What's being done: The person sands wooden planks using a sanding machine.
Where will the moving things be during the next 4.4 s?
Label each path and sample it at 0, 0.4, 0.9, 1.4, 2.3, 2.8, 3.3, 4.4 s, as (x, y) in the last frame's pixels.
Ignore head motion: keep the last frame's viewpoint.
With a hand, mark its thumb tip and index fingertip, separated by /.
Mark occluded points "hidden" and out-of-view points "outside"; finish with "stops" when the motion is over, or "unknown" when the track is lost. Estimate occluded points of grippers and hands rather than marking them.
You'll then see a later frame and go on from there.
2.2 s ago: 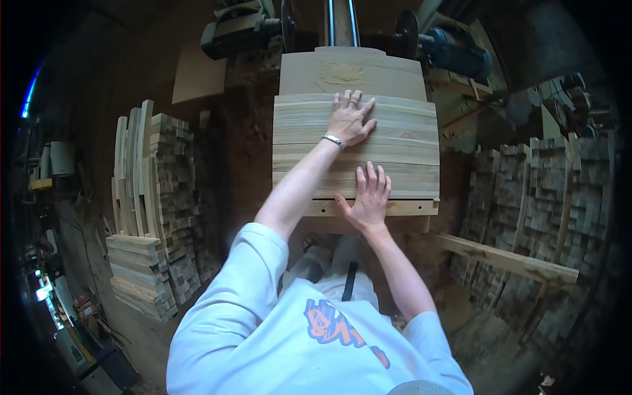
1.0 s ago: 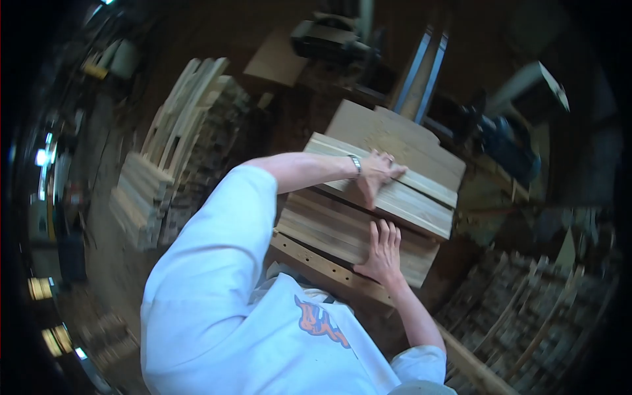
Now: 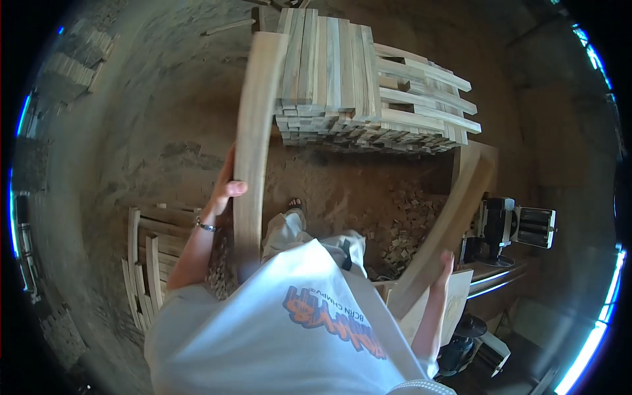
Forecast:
bundle of wooden slats: (253, 158) (207, 128) (219, 84) (332, 19) (370, 58) (365, 58) (365, 58) hidden
bundle of wooden slats: (446, 229) (382, 69) (335, 61) (334, 61) (331, 61) (331, 61) (331, 61) hidden
left hand: (246, 190)/(245, 147) (199, 156)/(211, 142) (217, 101)/(220, 103) (303, 15)/(308, 21) (296, 40)/(278, 44) (291, 43)/(273, 51) (288, 44)/(269, 54) (259, 312)/(263, 312)
right hand: (445, 255)/(443, 240) (373, 62)/(405, 66) (320, 55)/(357, 45) (344, 34)/(328, 38) (371, 64)/(394, 73) (387, 72)/(389, 77) (374, 61)/(382, 63) outside

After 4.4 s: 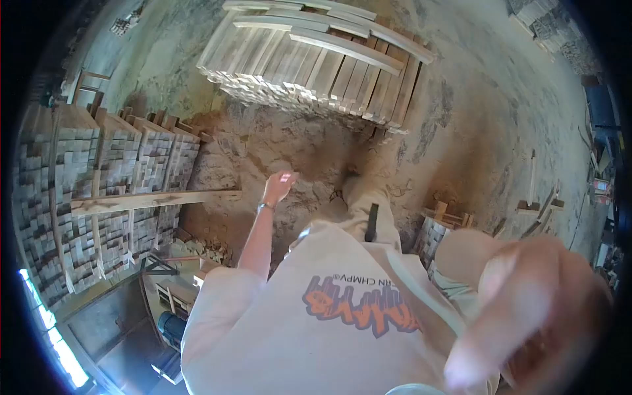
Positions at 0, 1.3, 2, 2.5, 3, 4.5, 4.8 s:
bundle of curved wooden slats: (291, 22) outside outside outside outside (325, 166) (335, 272)
bundle of curved wooden slats: (355, 45) (355, 45) (367, 58) (329, 46) (345, 48) (245, 340) (232, 340)
left hand: (294, 176)/(289, 176) (270, 32)/(276, 23) (256, 32)/(273, 16) (244, 23)/(268, 1) (250, 55)/(251, 28) (300, 130)/(336, 133) (319, 237)/(352, 236)
right hand: (533, 394)/(454, 365) (376, 40)/(383, 27) (377, 66)/(383, 54) (334, 12)/(337, 2) (345, 71)/(364, 50) (229, 324)/(236, 345) (236, 326)/(232, 348)

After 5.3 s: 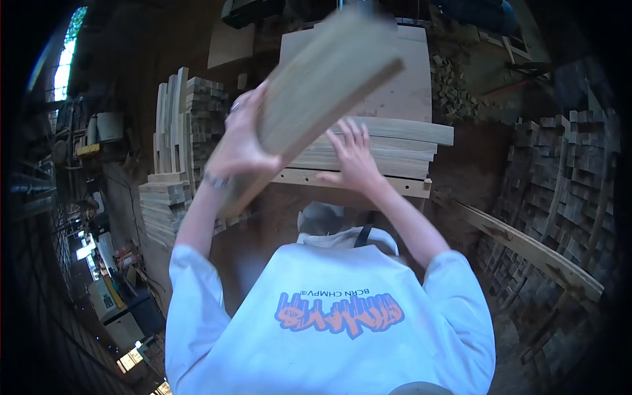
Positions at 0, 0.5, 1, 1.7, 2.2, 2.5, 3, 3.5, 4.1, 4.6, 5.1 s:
bundle of curved wooden slats: (306, 109) (361, 105) (361, 97) (361, 97) (361, 97) (358, 98) (356, 96) (358, 96) (351, 97) stops
bundle of curved wooden slats: (363, 148) (355, 156) (347, 148) (351, 154) stops
left hand: (283, 160)/(266, 84) (331, 100)/(332, 66) (269, 156)/(273, 153) (268, 145)/(274, 143) (266, 141)/(276, 140) (268, 128)/(275, 129) (265, 123)/(274, 121) (267, 115)/(276, 117) (265, 119)/(273, 118) (267, 99)/(273, 100) (269, 103)/(275, 103)
right hand: (323, 176)/(336, 132) (415, 169)/(433, 172) (432, 156)/(436, 160) (436, 153)/(438, 158) (433, 156)/(434, 161) (451, 128)/(449, 128) (437, 134)/(440, 133) (448, 110)/(445, 113) (435, 118)/(436, 120) (438, 97)/(439, 100) (440, 93)/(439, 99)

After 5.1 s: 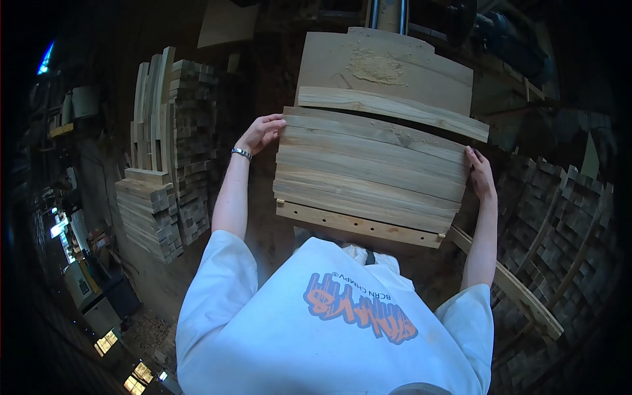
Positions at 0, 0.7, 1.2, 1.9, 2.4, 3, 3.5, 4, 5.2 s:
bundle of curved wooden slats: (383, 128) (379, 130) (378, 125) (367, 152) (389, 70) outside outside outside (381, 100)
bundle of curved wooden slats: (367, 195) (367, 195) (367, 185) (362, 195) (379, 127) (394, 16) outside outside (370, 163)
sliding wooden saw table: (375, 139) (375, 139) (375, 139) (375, 141) (388, 82) (397, 4) outside outside (381, 113)
left hand: (282, 120)/(289, 118) (284, 104)/(288, 102) (285, 120)/(290, 117) (341, 168)/(335, 146) (403, 57)/(397, 39) outside outside outside (402, 109)/(404, 80)
right hand: (471, 147)/(465, 147) (470, 142)/(464, 142) (463, 162)/(462, 160) (354, 204)/(377, 189) (370, 135)/(393, 118) (384, 20)/(405, 9) outside outside (372, 170)/(398, 154)

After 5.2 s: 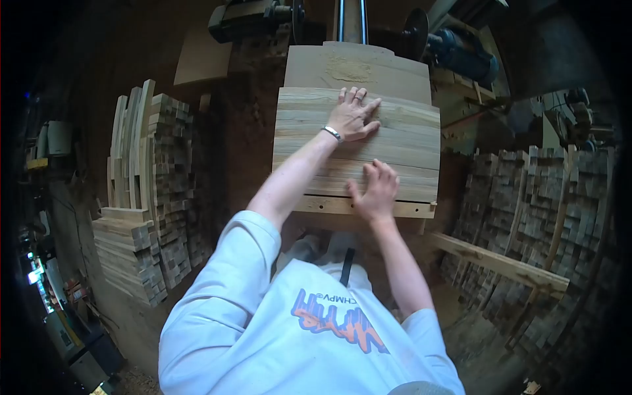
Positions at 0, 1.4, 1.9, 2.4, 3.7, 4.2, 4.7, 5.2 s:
bundle of curved wooden slats: (357, 117) (206, 296) (146, 331) (136, 319) (125, 304) hidden hidden hidden
bundle of curved wooden slats: (355, 172) (356, 189) (135, 202) (114, 221) (110, 283) hidden hidden hidden
sliding wooden saw table: (357, 130) (354, 162) stops
left hand: (375, 122)/(374, 98) (222, 322)/(204, 272) (172, 353)/(163, 334) (142, 326)/(157, 324) (128, 309)/(135, 312) (247, 364)/(255, 366) (257, 367)/(262, 377) (247, 364)/(252, 372)
right hand: (358, 177)/(378, 160) (363, 215)/(346, 166) (121, 208)/(134, 209) (107, 212)/(115, 211) (127, 304)/(114, 296) (218, 351)/(223, 340) (259, 355)/(268, 350) (241, 343)/(251, 338)

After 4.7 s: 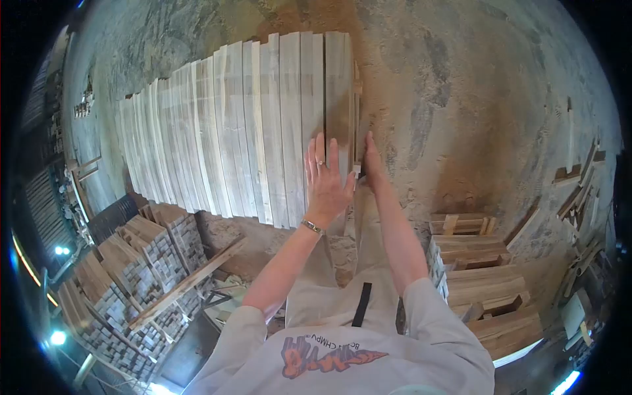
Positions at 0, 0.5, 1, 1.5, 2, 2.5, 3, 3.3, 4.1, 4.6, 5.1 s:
bundle of wide curved planks: (340, 114) (368, 135) (430, 353) outside (278, 386) (274, 363) (278, 344) (276, 357) stops
single curved wooden plank: hidden hidden hidden hidden hidden (267, 362) (269, 341) (269, 356) stops
left hand: (350, 174)/(333, 141) (375, 185)/(367, 151) (350, 383)/(391, 393) outside outside (271, 366)/(278, 367) (306, 374)/(310, 372) (308, 372)/(310, 365) stops
right hand: (366, 131)/(348, 131) (393, 194)/(375, 187) (410, 332)/(411, 301) (314, 388)/(329, 379) (263, 377)/(278, 368) (261, 367)/(263, 355) (232, 345)/(233, 339) (231, 343)/(233, 338) (239, 352)/(238, 344) stops

